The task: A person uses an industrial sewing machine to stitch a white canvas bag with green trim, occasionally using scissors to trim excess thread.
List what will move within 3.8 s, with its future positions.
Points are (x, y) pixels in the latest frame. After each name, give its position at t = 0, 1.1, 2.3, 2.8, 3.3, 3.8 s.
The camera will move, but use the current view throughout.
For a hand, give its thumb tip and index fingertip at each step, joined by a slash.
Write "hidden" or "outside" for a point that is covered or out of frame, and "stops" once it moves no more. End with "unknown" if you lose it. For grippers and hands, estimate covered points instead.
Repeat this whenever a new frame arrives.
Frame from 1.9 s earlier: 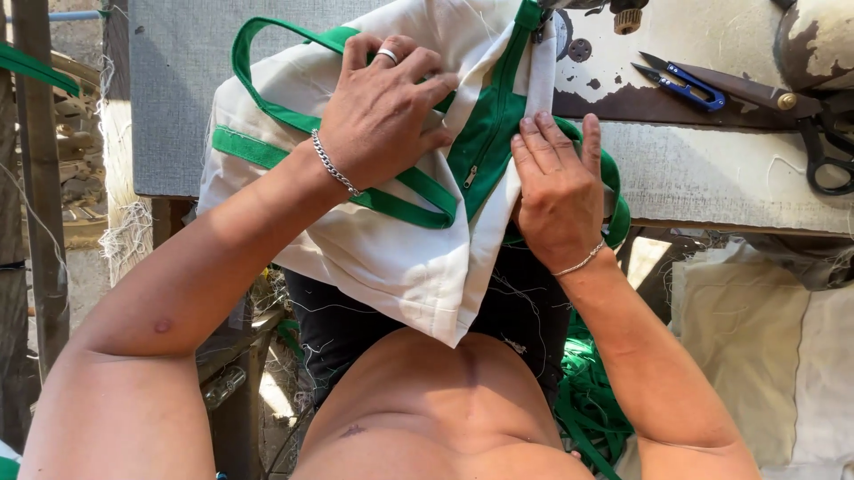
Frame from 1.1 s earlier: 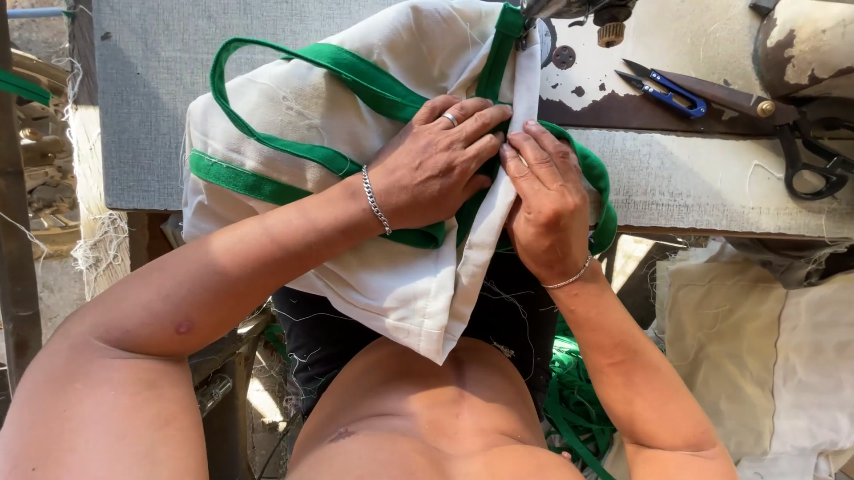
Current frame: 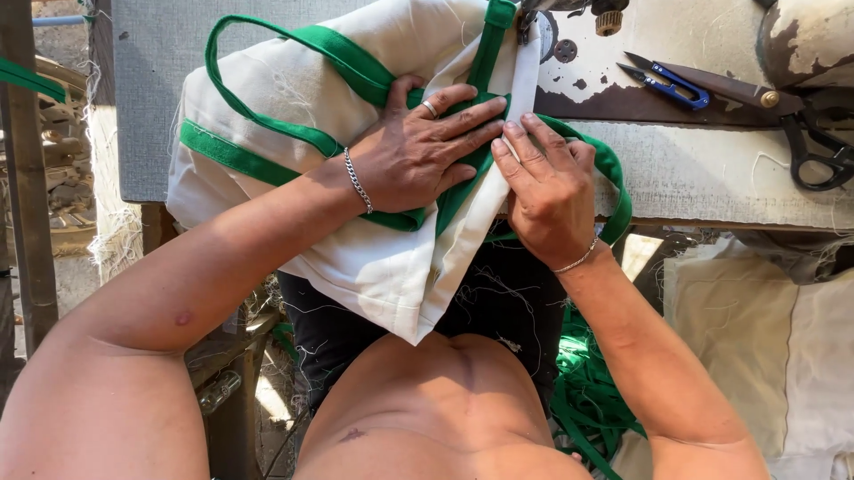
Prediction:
white canvas bag with green trim and handles: (374, 155) (375, 152) (378, 155) (387, 165) (393, 155) (392, 143)
left hand: (475, 168)/(504, 118) (475, 156)/(493, 123) (485, 163)/(508, 115) (496, 173)/(506, 122) (499, 165)/(511, 112) (504, 157)/(504, 100)
right hand: (512, 161)/(491, 142) (510, 162)/(486, 152) (513, 166)/(492, 152) (521, 168)/(503, 154) (521, 154)/(505, 143) (520, 142)/(503, 128)

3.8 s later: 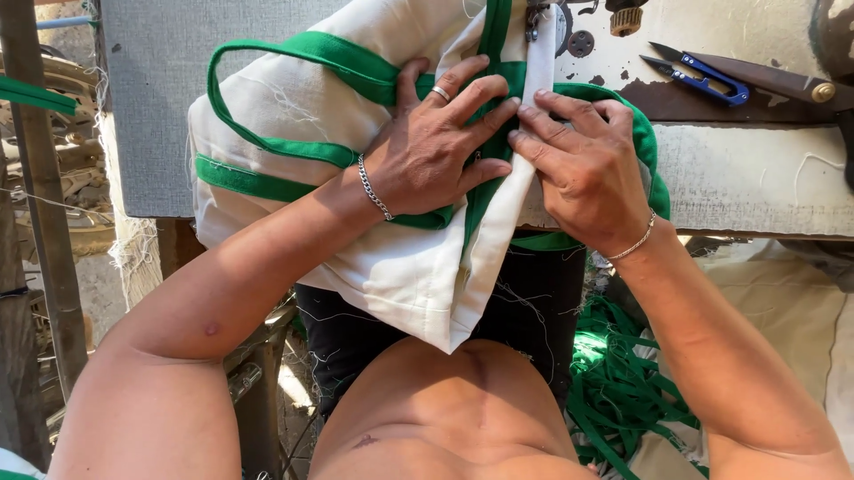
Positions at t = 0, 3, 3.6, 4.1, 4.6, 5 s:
white canvas bag with green trim and handles: (390, 155) (290, 171) (290, 171) (290, 171) (317, 174) (350, 139)
left hand: (511, 167)/(510, 104) (393, 271)/(354, 274) (412, 285)/(411, 311) (387, 263)/(389, 301) (186, 140)/(216, 129) (306, 236)/(318, 218)
right hand: (528, 151)/(509, 136) (810, 237)/(795, 197) unknown

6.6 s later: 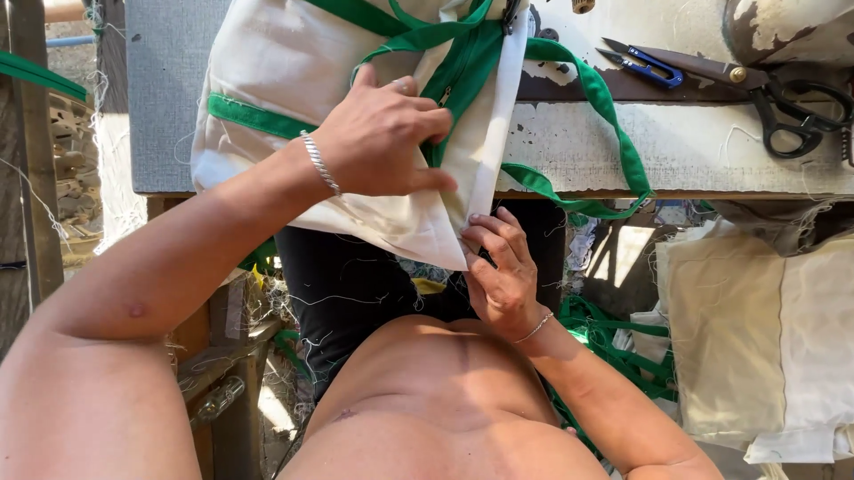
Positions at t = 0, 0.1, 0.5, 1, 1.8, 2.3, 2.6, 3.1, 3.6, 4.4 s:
white canvas bag with green trim and handles: (367, 91) (371, 84) (376, 82) (383, 91) (364, 97) (369, 99) (368, 104) (364, 106) stops
left hand: (451, 189)/(425, 145) (441, 186)/(441, 132) (458, 159)/(458, 146) (464, 203)/(489, 169) (454, 235)/(470, 217) (437, 248)/(466, 235) (447, 244)/(466, 210) (438, 243)/(476, 216) (440, 290)/(465, 221) (441, 245)/(454, 247)
right hand: (466, 254)/(458, 248) (459, 250)/(453, 246) (457, 249)/(453, 244) (450, 252)/(445, 244) (459, 258)/(448, 251) (465, 259)/(453, 250) (462, 257)/(455, 250) (457, 259)/(447, 247) (466, 258)/(456, 245) (473, 259)/(475, 251)

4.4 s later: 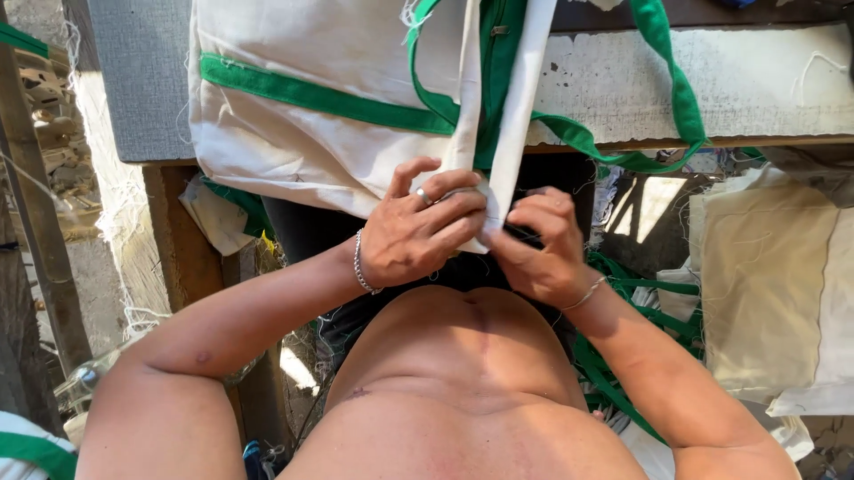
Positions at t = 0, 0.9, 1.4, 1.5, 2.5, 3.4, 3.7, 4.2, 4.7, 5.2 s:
left hand: (465, 215)/(479, 216) (463, 216)/(463, 223) (457, 213)/(464, 223) (456, 214)/(464, 224) (451, 211)/(461, 224) (508, 212)/(483, 178) (488, 173)/(514, 144) (484, 181)/(503, 147) stops
right hand: (499, 228)/(501, 219) (722, 85)/(752, 99) (785, 57)/(809, 57) (742, 73)/(788, 75) outside/(841, 30) (499, 224)/(490, 218) (512, 236)/(497, 223) (515, 232)/(499, 227) (517, 234)/(498, 227) (515, 242)/(502, 238)

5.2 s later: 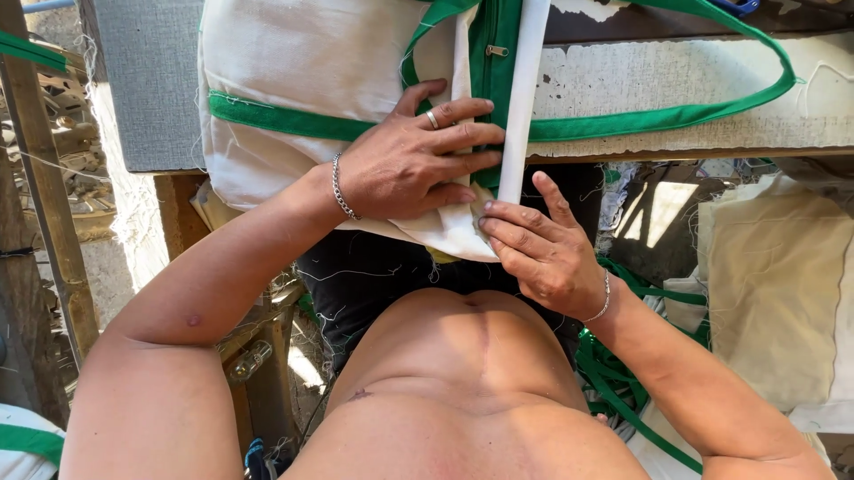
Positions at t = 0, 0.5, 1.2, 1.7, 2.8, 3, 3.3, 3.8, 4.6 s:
white canvas bag with green trim and handles: (374, 67) (375, 69) (377, 71) (374, 74) (374, 82) (372, 83) (372, 84) (371, 85) (365, 90)
left hand: (478, 193)/(497, 158) (483, 186)/(486, 170) (502, 150)/(488, 164) (505, 161)/(488, 172) (506, 144)/(493, 161) (489, 145)/(486, 157) (491, 131)/(485, 141) (495, 202)/(497, 189) (472, 204)/(493, 188)

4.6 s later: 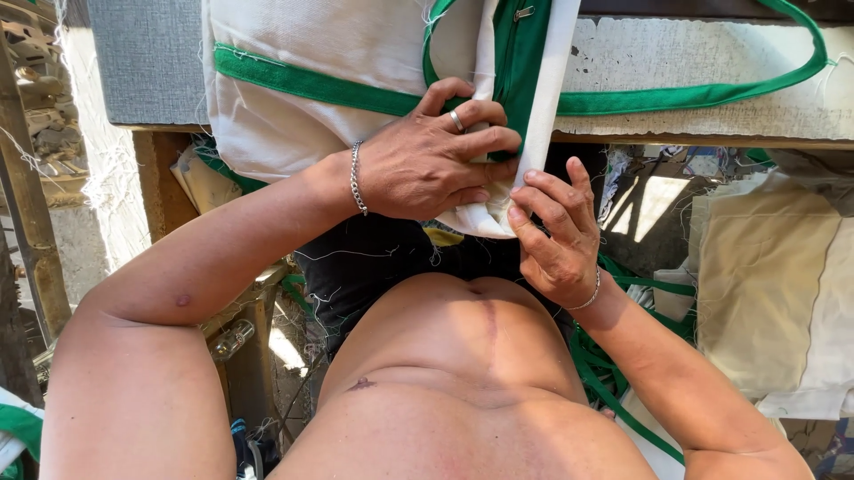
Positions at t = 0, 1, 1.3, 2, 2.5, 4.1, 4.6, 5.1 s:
white canvas bag with green trim and handles: (387, 48) (398, 40) (402, 33) (402, 41) (397, 22) (417, 16) (404, 20) (402, 22)
left hand: (492, 180)/(514, 164) (515, 194)/(532, 148) (508, 176)/(537, 128) (528, 84)/outside (526, 83)/outside (538, 50)/outside outside outside
right hand: (527, 221)/(512, 215) (526, 218)/(514, 210) (532, 219)/(515, 214) (537, 226)/(518, 221) (534, 226)/(515, 221) (540, 218)/(523, 220) (543, 220)/(525, 222) (551, 218)/(536, 218)

